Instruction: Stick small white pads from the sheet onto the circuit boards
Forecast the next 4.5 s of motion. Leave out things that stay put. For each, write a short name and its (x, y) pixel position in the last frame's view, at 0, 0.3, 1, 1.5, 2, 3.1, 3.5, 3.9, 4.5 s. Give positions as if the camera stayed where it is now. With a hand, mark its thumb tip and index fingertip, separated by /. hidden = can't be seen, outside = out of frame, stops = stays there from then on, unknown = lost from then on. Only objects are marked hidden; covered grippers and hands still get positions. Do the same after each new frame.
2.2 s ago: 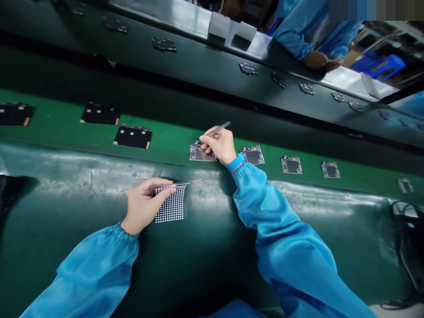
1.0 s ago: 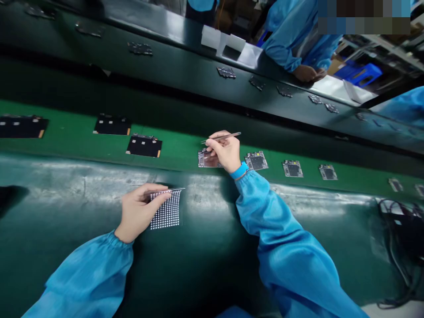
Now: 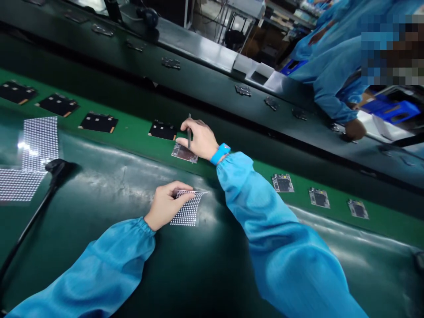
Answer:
metal tweezers: (189, 133) (182, 134) (204, 135) (219, 182) (217, 182) (228, 148) (232, 151) (228, 168) (215, 181)
black circuit board: (163, 131) (165, 131) (161, 145) stops
right hand: (177, 142)/(181, 133) (175, 142)/(176, 133) (185, 132)/(178, 130) (205, 187)/(206, 184) (201, 188)/(204, 186) (215, 150)/(221, 149) (219, 152)/(224, 151) (215, 170)/(219, 168) (200, 186)/(204, 185)

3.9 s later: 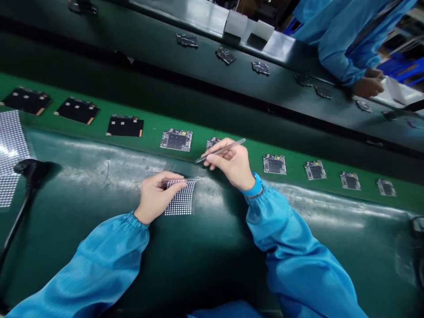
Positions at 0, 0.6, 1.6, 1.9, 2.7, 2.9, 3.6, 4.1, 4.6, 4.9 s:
metal tweezers: (221, 151) (207, 166) (207, 124) (210, 127) (183, 137) (187, 134) (217, 142) (207, 165) (207, 165) (213, 136)
black circuit board: (125, 125) (125, 125) (125, 125) (125, 125) (158, 133) (165, 134) (181, 143) stops
right hand: (206, 154)/(211, 152) (190, 174)/(196, 171) (194, 130)/(198, 129) (195, 131)/(201, 130) (174, 145)/(173, 135) (177, 141)/(178, 128) (200, 143)/(190, 147) (190, 175)/(193, 172) (189, 175)/(193, 173) (198, 141)/(202, 141)

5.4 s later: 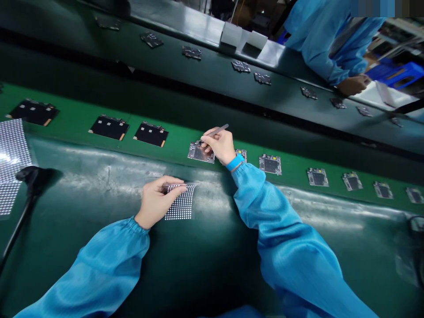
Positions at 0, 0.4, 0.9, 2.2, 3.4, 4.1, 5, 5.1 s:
metal tweezers: (214, 133) (218, 136) (223, 138) (160, 119) (204, 122) (207, 168) (208, 168) (215, 158)
black circuit board: (109, 127) (109, 127) (109, 127) (140, 133) (156, 140) stops
left hand: (183, 186)/(182, 183) (183, 186)/(181, 183) (184, 186)/(182, 184) (186, 185)/(184, 183) (192, 182)/(188, 174) (184, 185)/(182, 183) stops
right hand: (200, 137)/(204, 136) (206, 139)/(209, 138) (210, 140)/(214, 140) (152, 144)/(155, 131) (192, 119)/(184, 120) (195, 172)/(195, 170) (194, 172)/(195, 171) (203, 158)/(206, 158)

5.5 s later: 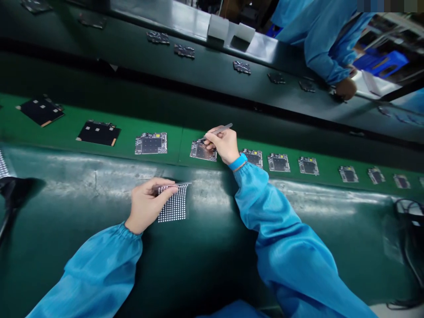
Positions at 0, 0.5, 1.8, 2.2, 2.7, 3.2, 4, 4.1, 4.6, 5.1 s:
metal tweezers: (217, 133) (223, 137) (194, 169) (194, 168) (200, 145) (201, 131) (209, 136) (211, 136) (201, 140) (197, 129)
black circuit board: (99, 133) (99, 133) (99, 133) (99, 133) (99, 133) (99, 133) (99, 133) (99, 133) (99, 133) (170, 139)
right hand: (205, 134)/(208, 134) (209, 139)/(212, 138) (175, 177)/(179, 178) (174, 178)/(179, 179) (184, 150)/(189, 148) (188, 133)/(191, 134) (196, 138)/(200, 138) (198, 138)/(201, 138) (196, 136)/(193, 133) (179, 144)/(182, 128)

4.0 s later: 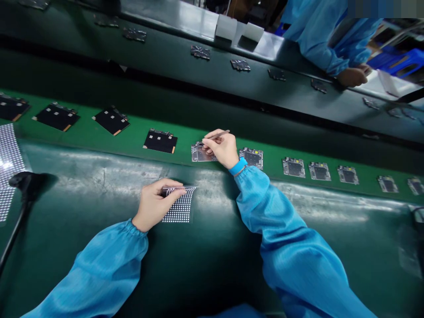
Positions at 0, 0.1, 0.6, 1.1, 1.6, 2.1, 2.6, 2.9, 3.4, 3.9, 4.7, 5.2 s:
metal tweezers: (215, 137) (217, 137) (207, 140) (203, 129) (151, 115) (157, 112) (176, 138) (158, 118) (204, 167) (198, 172) (221, 130) (223, 132)
black circuit board: (160, 141) (160, 141) (160, 141) (176, 139) (207, 148) (233, 155) stops
black circuit board: (111, 120) (111, 120) (111, 120) (111, 120) (126, 125) (139, 115) (159, 147) (190, 151) stops
right hand: (202, 139)/(206, 139) (204, 139)/(207, 139) (202, 136)/(199, 133) (185, 144)/(188, 128) (139, 139)/(146, 123) (140, 122)/(145, 108) (172, 154)/(168, 140) (144, 135)/(145, 116) (190, 173)/(189, 168) (183, 180)/(182, 178) (207, 134)/(213, 132) (211, 136)/(216, 133)

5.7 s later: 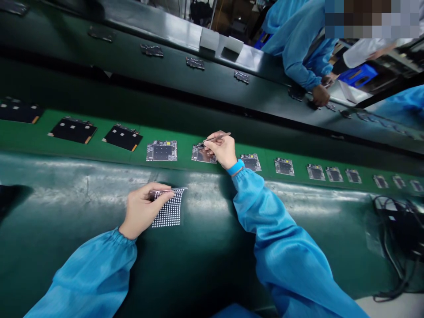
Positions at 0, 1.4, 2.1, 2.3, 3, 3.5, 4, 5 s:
metal tweezers: (215, 139) (190, 171) (184, 174) (184, 174) (209, 140) (212, 143) (205, 153) (198, 163)
right hand: (203, 142)/(209, 140) (172, 181)/(176, 178) (168, 184)/(171, 181) (167, 186)/(170, 181) (196, 143)/(199, 143) (200, 146)/(203, 145) (195, 149)/(195, 143) (183, 161)/(174, 158)

